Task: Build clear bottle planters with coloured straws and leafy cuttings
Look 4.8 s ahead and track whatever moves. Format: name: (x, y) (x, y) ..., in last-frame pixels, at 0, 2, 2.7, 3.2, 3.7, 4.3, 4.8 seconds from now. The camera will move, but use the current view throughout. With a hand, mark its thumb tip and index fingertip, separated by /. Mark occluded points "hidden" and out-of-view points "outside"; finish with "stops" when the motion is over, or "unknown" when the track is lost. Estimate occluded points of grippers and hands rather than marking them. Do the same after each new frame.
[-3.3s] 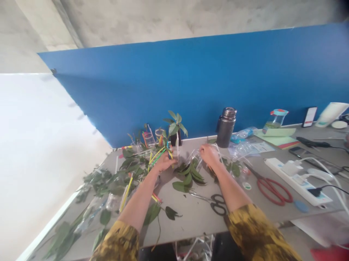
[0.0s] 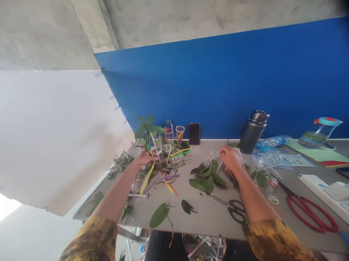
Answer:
clear ribbed cut bottle: (213, 159) (213, 159) (213, 159) (207, 159) (210, 148) (198, 156) (201, 163)
leafy cutting with orange straw: (212, 175) (212, 175) (212, 175) (204, 177) (212, 194) stops
sprig of broad green leaves: (201, 185) (201, 185) (201, 185) (198, 181) (194, 203) stops
thin white straw with a leaf: hidden hidden hidden hidden (210, 139) (203, 152) (208, 156)
right hand: (224, 153)/(220, 154) (224, 153)/(220, 153) (227, 160)/(215, 150) (220, 159)/(212, 147) (214, 154)/(216, 142) (209, 162)/(203, 153) (213, 145)/(213, 146)

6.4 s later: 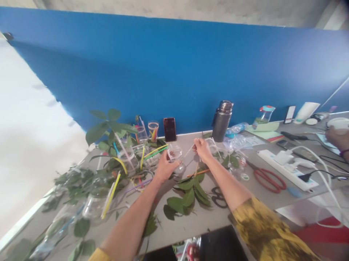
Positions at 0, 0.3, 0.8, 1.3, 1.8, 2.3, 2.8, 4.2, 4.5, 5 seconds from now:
clear ribbed cut bottle: (175, 154) (181, 158) (182, 154) (179, 153) (189, 168) (196, 169) (189, 164) (179, 146) (178, 140) (181, 134)
thin white straw with a leaf: (189, 152) (196, 160) (195, 166) (195, 156) (186, 157) hidden hidden (195, 166) stops
left hand: (180, 160)/(174, 153) (180, 167)/(181, 151) (187, 166)/(176, 149) (184, 162)/(177, 148) (183, 158)/(182, 158) (183, 159)/(180, 159) (183, 163)/(186, 155) (176, 143)/(174, 129) (172, 136)/(169, 125) (186, 144)/(183, 138)
right hand: (192, 138)/(195, 144) (189, 140)/(189, 142) (183, 143)/(187, 148) (199, 131)/(198, 138) (187, 138)/(186, 146) (185, 141)/(187, 148) (192, 136)/(188, 145) (190, 137)/(189, 145) (188, 141)/(188, 146) (190, 138)/(189, 144)

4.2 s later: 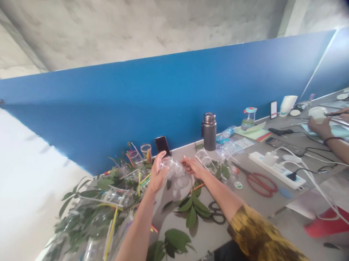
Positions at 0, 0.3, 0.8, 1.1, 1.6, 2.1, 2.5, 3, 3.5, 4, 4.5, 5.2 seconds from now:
clear ribbed cut bottle: (172, 167) (170, 162) (171, 156) (169, 156) (173, 164) (171, 163) (171, 163) (167, 160) (165, 159) (181, 163) (108, 141) (133, 150)
roll of white tape: (142, 208) (142, 208) (142, 208) (142, 208) (142, 208) (142, 208) hidden hidden hidden hidden (144, 209) (162, 168)
leafy cutting with orange straw: (194, 205) (194, 205) (194, 205) (194, 205) (194, 205) (194, 205) (194, 205) (194, 205) (194, 205) (197, 195) (211, 177) (211, 177)
purple straw: (139, 217) (139, 217) (139, 217) (139, 217) (139, 217) (139, 217) (139, 217) (139, 217) (139, 217) (139, 217) (139, 217) (168, 189)
left hand: (168, 167)/(165, 152) (162, 162)/(159, 149) (178, 166)/(175, 158) (175, 166)/(167, 156) (170, 170)/(174, 167) (165, 167)/(172, 168) (165, 166)/(173, 165) (165, 168)/(168, 167) (157, 166)/(167, 165) (174, 173)/(180, 170) (95, 160)/(126, 152) (126, 161)/(135, 157)
right hand: (182, 155)/(182, 162) (180, 161)/(181, 164) (180, 159)/(182, 163) (186, 150)/(181, 158) (187, 158)/(187, 157) (185, 153)/(180, 160) (176, 165)/(177, 163) (185, 151)/(185, 146) (212, 204)/(211, 199) (206, 183)/(200, 181) (158, 213)/(157, 213) (172, 177)/(171, 177)

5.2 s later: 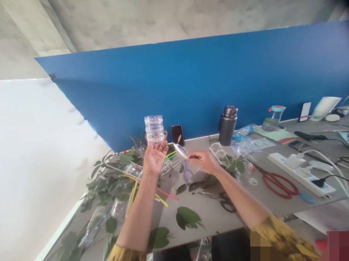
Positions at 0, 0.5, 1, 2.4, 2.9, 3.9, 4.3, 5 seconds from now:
clear ribbed cut bottle: (155, 130) (167, 141) (170, 144) (174, 145) (175, 145) (188, 151) (185, 153) (184, 153)
roll of white tape: (181, 151) (183, 153) (184, 161) (193, 162) (192, 165) (197, 174) (201, 170) (203, 168)
left hand: (148, 139)/(156, 137) (163, 148)/(170, 147) (165, 150)/(175, 150) (169, 152)/(176, 152) (170, 151)/(177, 152) (184, 156)/(183, 151) (182, 157)/(179, 150) (179, 156)/(176, 150)
right hand: (188, 160)/(187, 161) (186, 163)/(188, 162) (184, 167)/(185, 169) (190, 163)/(187, 156) (188, 161)/(190, 161) (189, 163)/(192, 169) (192, 158)/(195, 163) (194, 154)/(196, 160)

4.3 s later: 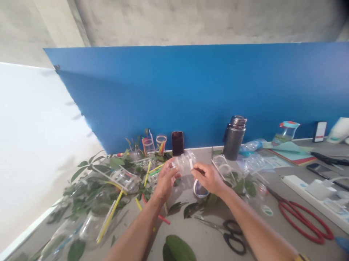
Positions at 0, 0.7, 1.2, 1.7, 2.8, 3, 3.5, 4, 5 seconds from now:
clear ribbed cut bottle: (184, 164) (182, 164) (180, 161) (176, 157) (183, 168) (185, 166) (186, 159) (183, 159) (180, 162)
roll of white tape: (201, 188) (204, 185) (202, 183) (198, 175) (197, 178) (199, 177) (201, 172) (204, 170) (203, 169)
left hand: (180, 167)/(177, 159) (176, 166)/(174, 158) (174, 164)/(173, 162) (168, 161)/(172, 161) (174, 163)/(186, 177) (176, 163)/(188, 171) (182, 166)/(180, 162) (178, 164)/(174, 165) (172, 163)/(180, 168)
right hand: (192, 171)/(194, 177) (194, 166)/(196, 173) (193, 164)/(193, 171) (194, 163)/(192, 168) (193, 168)/(190, 159) (194, 166)/(193, 159) (198, 161)/(194, 157) (199, 161)/(197, 166) (199, 161)/(197, 161)

